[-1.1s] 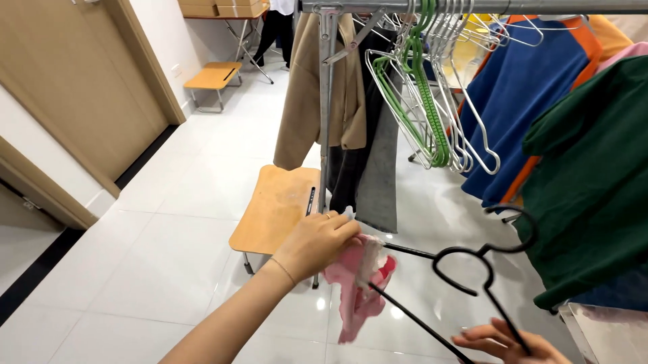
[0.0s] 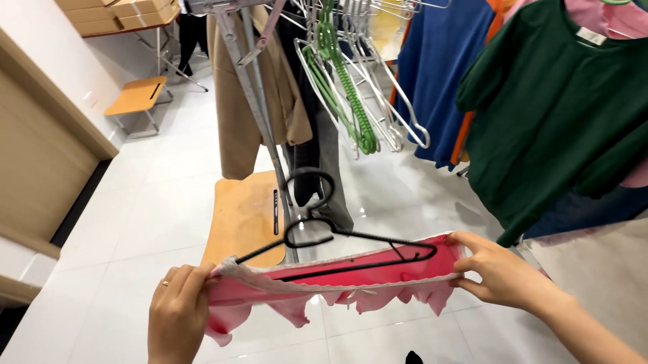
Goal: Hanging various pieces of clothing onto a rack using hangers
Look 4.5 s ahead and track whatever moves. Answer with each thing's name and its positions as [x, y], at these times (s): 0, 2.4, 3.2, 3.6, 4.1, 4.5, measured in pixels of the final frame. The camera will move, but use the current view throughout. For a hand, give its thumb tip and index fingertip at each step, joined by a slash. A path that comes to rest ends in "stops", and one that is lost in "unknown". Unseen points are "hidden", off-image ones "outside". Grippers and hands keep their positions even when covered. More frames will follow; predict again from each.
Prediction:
pink lace-trimmed top: [329, 290] [509, 121] stops
black hanger: [319, 238] [556, 28] stops
left hand: [200, 283]/[215, 270] [440, 189]/[437, 179] [524, 249]/[531, 243] outside unknown
right hand: [452, 281]/[450, 278] [597, 174]/[608, 162] outside unknown

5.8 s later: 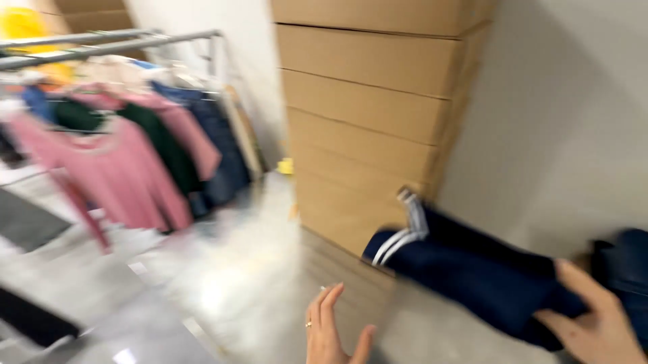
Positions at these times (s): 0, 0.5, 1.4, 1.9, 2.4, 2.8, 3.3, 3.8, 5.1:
navy pants with white stripes: [476, 278] outside outside outside outside outside outside outside outside
left hand: [370, 327]/[340, 288] outside outside outside outside outside outside outside outside
right hand: [538, 311]/[553, 268] outside outside outside outside outside outside outside [27, 281]/[25, 288]

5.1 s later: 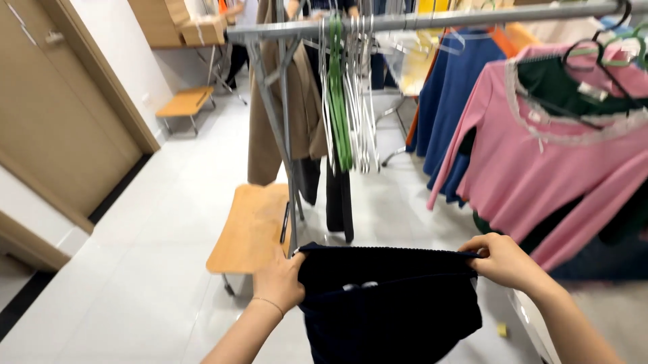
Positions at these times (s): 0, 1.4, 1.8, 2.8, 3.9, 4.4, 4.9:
navy pants with white stripes: [390, 303] [312, 299] [299, 310] [231, 346] [456, 226] [535, 135] [516, 142]
silver wire hanger: hidden [430, 283] [350, 291] [271, 259] [498, 179] [557, 47] [556, 53]
left hand: [291, 281]/[304, 258] [278, 254]/[292, 221] [306, 287]/[319, 266] [137, 283]/[79, 301] [388, 181]/[374, 154] [422, 188]/[411, 162] [472, 178]/[468, 148]
right hand: [470, 262]/[457, 260] [501, 328]/[465, 314] [397, 340]/[377, 316] [368, 307]/[367, 293] [555, 243]/[557, 238] [579, 98]/[599, 97] [644, 160]/outside

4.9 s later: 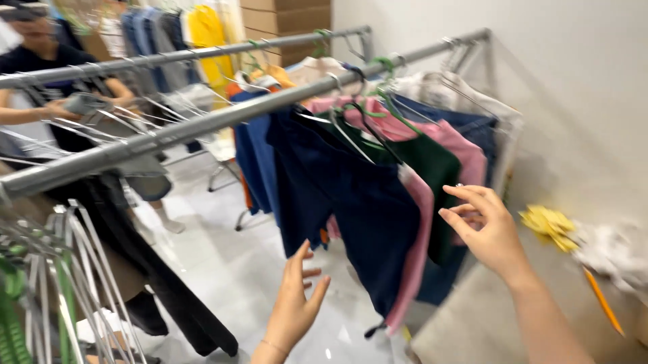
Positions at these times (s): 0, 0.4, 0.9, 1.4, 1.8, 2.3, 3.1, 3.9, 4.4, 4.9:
left hand: [326, 280]/[307, 244] [380, 332]/[378, 302] outside outside unknown
right hand: [446, 213]/[446, 192] outside outside unknown

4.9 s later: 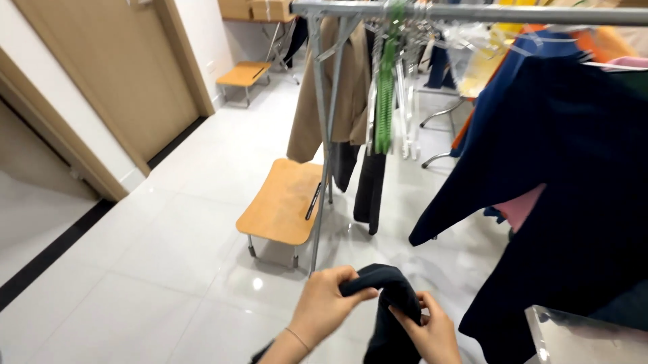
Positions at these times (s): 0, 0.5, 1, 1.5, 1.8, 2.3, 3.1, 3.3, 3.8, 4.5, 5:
black graphic T-shirt: [390, 303] [355, 267] [359, 268] [378, 290] [368, 276] [348, 265] [334, 307] [325, 305] [390, 264] [336, 172] [316, 195]
silver wire hanger: hidden hidden hidden hidden hidden hidden hidden hidden hidden [416, 103] [476, 152]
left hand: [377, 293]/[353, 296] [317, 244]/[297, 246] [368, 355]/[347, 311] [368, 223]/[385, 229] [348, 208]/[361, 208] [350, 284]/[340, 256] [354, 263]/[337, 258] [348, 273]/[344, 247] [304, 232]/[310, 230] [320, 160]/[328, 160] [290, 142]/[297, 141]
right hand: [393, 310]/[404, 306] [424, 274]/[423, 279] [378, 220]/[370, 215] [389, 359]/[383, 341] [405, 281]/[399, 278] [346, 202]/[335, 238] [362, 268]/[356, 255] [346, 274]/[341, 274] [451, 245]/[473, 249] [414, 109]/[410, 103] [479, 167]/[480, 146]

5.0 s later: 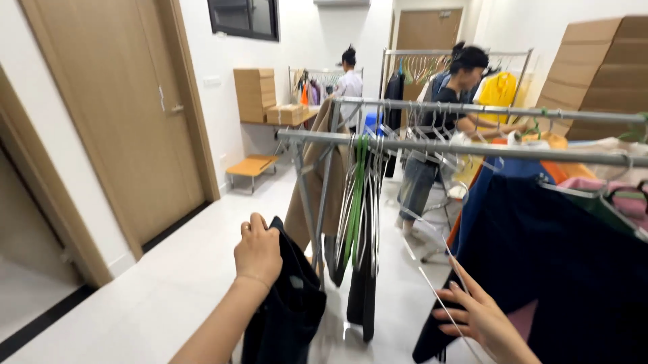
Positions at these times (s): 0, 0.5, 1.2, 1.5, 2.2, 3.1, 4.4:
black graphic T-shirt: [289, 303] outside outside outside outside [494, 320] [510, 290]
silver wire hanger: [446, 268] [406, 358] outside outside outside [557, 266] [555, 203]
left hand: [264, 248]/[272, 247] outside/[229, 356] outside outside outside [438, 281]/[423, 251] outside

